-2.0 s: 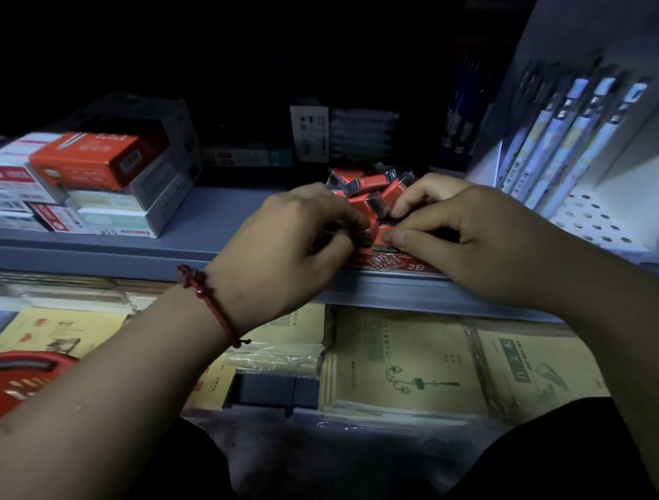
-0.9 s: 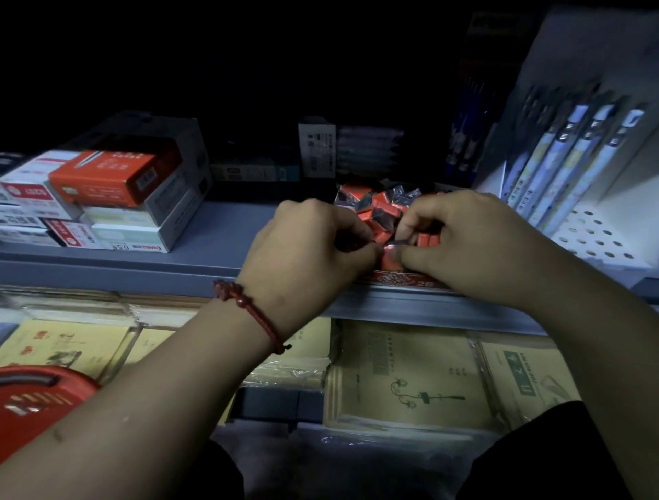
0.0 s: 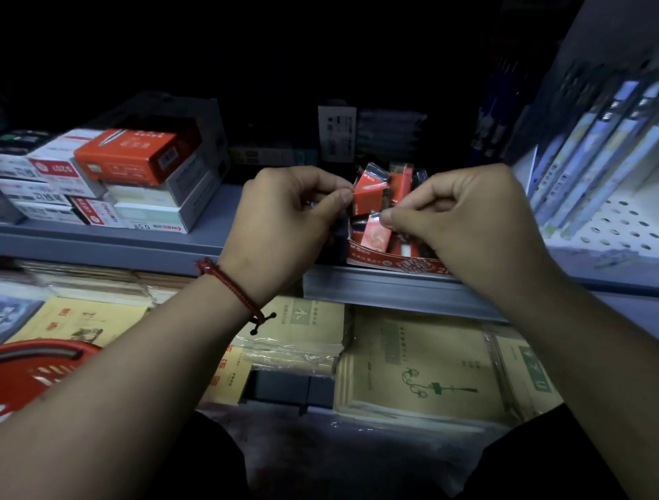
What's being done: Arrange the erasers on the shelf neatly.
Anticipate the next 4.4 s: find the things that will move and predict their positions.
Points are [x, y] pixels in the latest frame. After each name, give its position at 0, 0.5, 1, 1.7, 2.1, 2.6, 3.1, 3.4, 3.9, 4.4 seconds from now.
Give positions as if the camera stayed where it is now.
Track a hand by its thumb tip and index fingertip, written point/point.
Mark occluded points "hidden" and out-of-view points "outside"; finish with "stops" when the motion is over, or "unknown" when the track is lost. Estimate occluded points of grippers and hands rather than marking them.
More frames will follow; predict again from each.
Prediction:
red-sleeved wrapped eraser: [377, 234] [364, 237] stops
red-sleeved wrapped eraser: [370, 199] [370, 201] [372, 207] [373, 208] [374, 208] [374, 207] [371, 211] [368, 210] [367, 204] [356, 200]
red-sleeved wrapped eraser: hidden hidden [417, 240] [414, 234] [408, 224] [390, 231] [389, 239] stops
red-sleeved wrapped eraser: hidden hidden hidden hidden hidden hidden [400, 208] [402, 207] [412, 196] [393, 213]
left hand: [345, 189]/[352, 189] [348, 195]/[354, 193] [351, 200]/[356, 197] [353, 201]/[358, 198] [354, 202]/[360, 200] [359, 203]/[359, 200] [352, 207]/[354, 205] [349, 203]/[353, 201] [345, 198]/[348, 200] [335, 197]/[339, 198]
right hand: [383, 210]/[395, 217] [375, 233]/[369, 228] [416, 241]/[403, 223] [405, 252]/[403, 216] [412, 217]/[405, 210] [392, 227]/[412, 230] [402, 235]/[392, 236] [411, 213]/[401, 189] [423, 186]/[417, 172] [401, 202]/[422, 218]

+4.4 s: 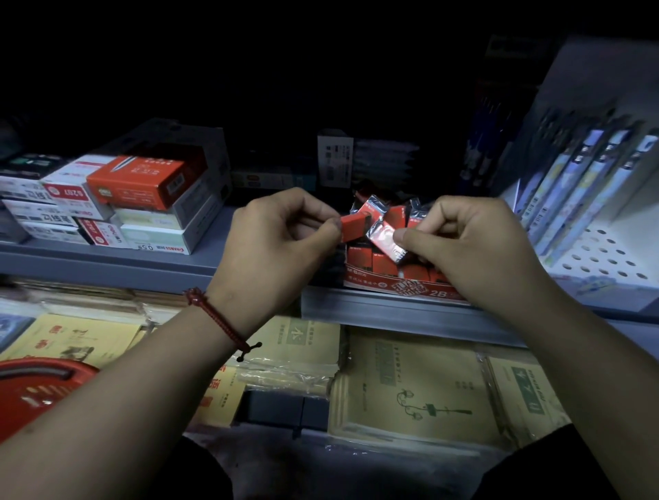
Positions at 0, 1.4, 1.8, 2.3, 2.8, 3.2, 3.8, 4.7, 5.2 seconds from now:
red-sleeved wrapped eraser: [353, 227] [379, 233] [378, 239] [387, 230] [390, 258] [386, 256] [383, 252] [390, 260] [390, 260]
red-sleeved wrapped eraser: [388, 240] [362, 255] stops
red-sleeved wrapped eraser: hidden hidden hidden hidden [310, 247] [317, 249] [346, 231] [392, 204] [394, 205]
red-sleeved wrapped eraser: hidden hidden hidden hidden [329, 220] [329, 220] [330, 211] [388, 195] [390, 195]
left hand: [334, 223]/[337, 224] [359, 233]/[361, 220] [356, 232]/[363, 222] [373, 237]/[370, 217] [291, 217]/[311, 197] [323, 258]/[313, 221] [347, 216]/[324, 198] [388, 199]/[373, 182] [383, 207]/[374, 179]
right hand: [395, 229]/[415, 245] [398, 236]/[392, 224] [394, 234]/[397, 226] [398, 228]/[408, 236] [392, 251]/[401, 255] [391, 244]/[400, 260] [384, 236]/[393, 253] [445, 213]/[434, 199] [452, 228]/[436, 209]

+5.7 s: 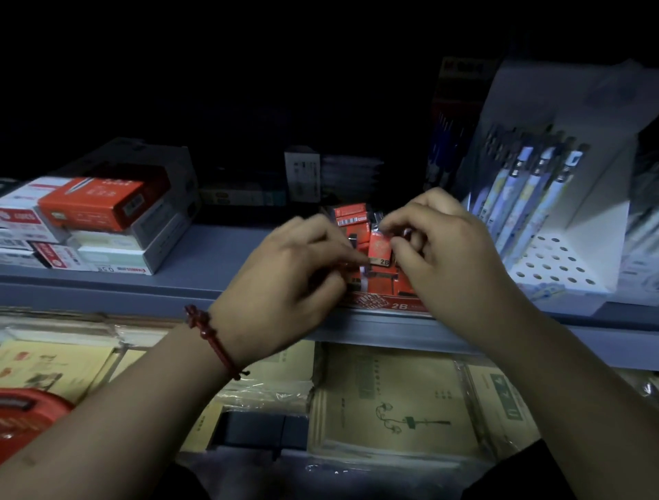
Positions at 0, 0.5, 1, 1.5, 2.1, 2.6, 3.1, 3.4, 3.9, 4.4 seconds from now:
left hand: [342, 267]/[364, 258] [369, 302]/[364, 263] [364, 302]/[368, 269] [359, 303]/[364, 263] [358, 304]/[356, 259] [349, 296]/[342, 276] [350, 298]/[341, 275] [346, 300]/[338, 261] [343, 296]/[340, 257] [355, 298]/[346, 259]
right hand: [400, 237]/[382, 230] [381, 270]/[375, 280] [379, 264]/[376, 278] [383, 258]/[383, 274] [370, 267]/[363, 266] [377, 257]/[364, 244] [376, 263]/[373, 260] [375, 273]/[377, 286] [353, 266]/[351, 259] [381, 251]/[364, 249]

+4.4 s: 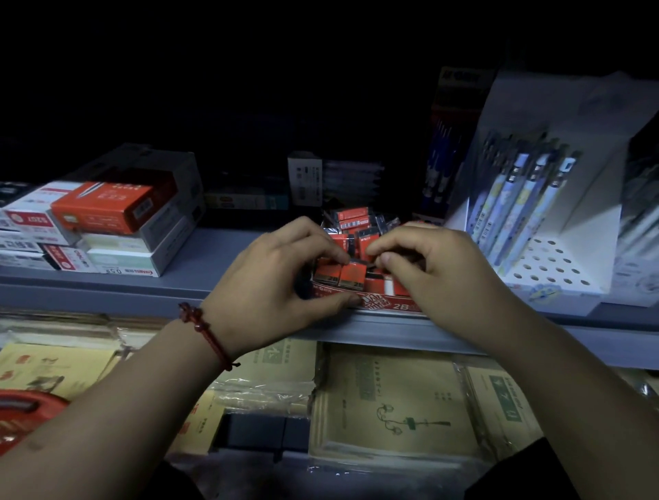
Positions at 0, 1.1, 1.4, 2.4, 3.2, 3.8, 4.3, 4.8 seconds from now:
red-sleeved wrapped eraser: [353, 275] hidden hidden [366, 285] [366, 285] [366, 285] [366, 285] hidden
red-sleeved wrapped eraser: hidden [408, 280] [385, 256] [347, 243] [379, 280] [374, 283] [397, 288] hidden
left hand: [358, 299]/[349, 261] [391, 283]/[389, 267] [384, 272]/[377, 244] [332, 217]/[336, 208] [372, 259]/[387, 254] [337, 269]/[361, 271] [352, 271]/[367, 274] [419, 294]/[426, 278]
right hand: [382, 253]/[366, 252] [398, 277]/[403, 265] [395, 244]/[413, 249] [401, 282]/[400, 286] [382, 271]/[379, 262] [386, 282]/[385, 277] [426, 265]/[424, 258] [445, 273]/[429, 263]

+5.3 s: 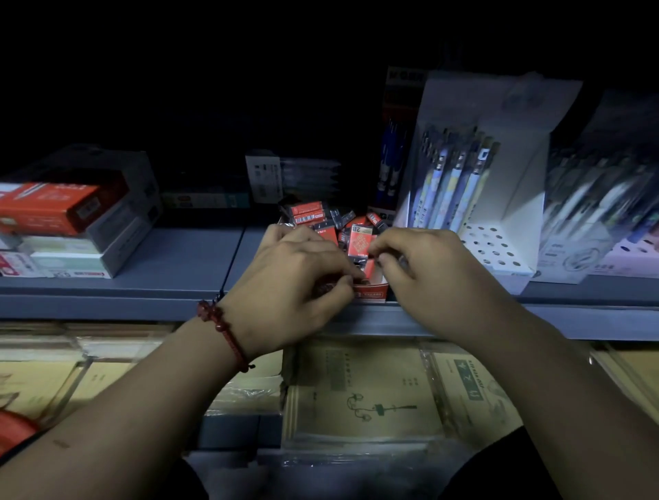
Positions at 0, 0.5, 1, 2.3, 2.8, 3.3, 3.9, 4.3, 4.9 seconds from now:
red-sleeved wrapped eraser: [369, 269] [369, 261] [355, 243] [363, 276] [355, 277] [333, 275] [306, 273] stops
red-sleeved wrapped eraser: [359, 241] [359, 241] [359, 241] [359, 241] [359, 241] [359, 241] [359, 241] [359, 241] [286, 217]
left hand: [354, 276]/[362, 276] [385, 271]/[362, 256] [351, 252]/[340, 225] [358, 292]/[357, 282] [354, 292]/[351, 284] [312, 285]/[311, 283] [292, 282]/[290, 282] [296, 280]/[293, 282] [273, 235]/[267, 203]
right hand: [385, 252]/[368, 255] [377, 257]/[358, 245] [373, 240]/[376, 241] [364, 260]/[383, 289] [358, 266]/[382, 298] [314, 262]/[333, 287] [327, 230]/[318, 249] [315, 222]/[321, 219] [305, 205]/[298, 192]

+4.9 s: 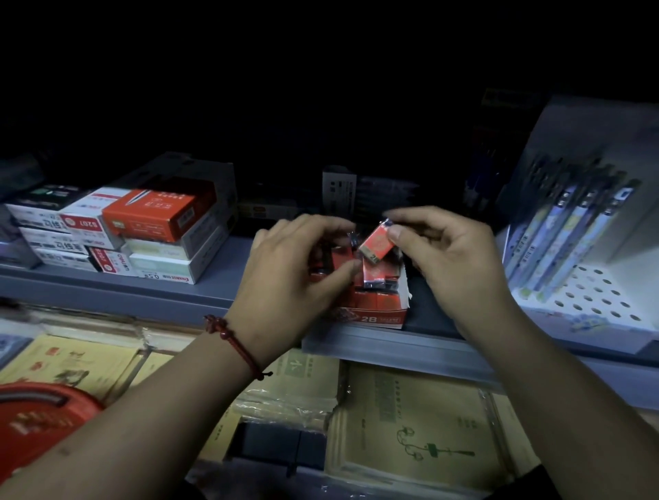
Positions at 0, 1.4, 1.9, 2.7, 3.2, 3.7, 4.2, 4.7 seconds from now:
red cardboard display box of erasers: [352, 281] [352, 281] [352, 281] [352, 281] [352, 281] [352, 281] [344, 279] [351, 302]
red-sleeved wrapped eraser: [377, 243] [388, 296] stops
red-sleeved wrapped eraser: hidden [375, 265] [361, 260] [368, 292] stops
left hand: [359, 260]/[354, 226] [369, 275]/[363, 254] [350, 249]/[354, 235] [367, 276]/[369, 274] [318, 262]/[318, 258] [301, 248]/[300, 235] [290, 253]/[293, 271] [294, 285]/[291, 296]
right hand: [392, 231]/[385, 216] [381, 256]/[376, 248] [368, 278]/[368, 259] [382, 286]/[370, 281] [394, 265]/[386, 257] [364, 268]/[357, 258] [406, 267]/[402, 279] [407, 284]/[405, 296]

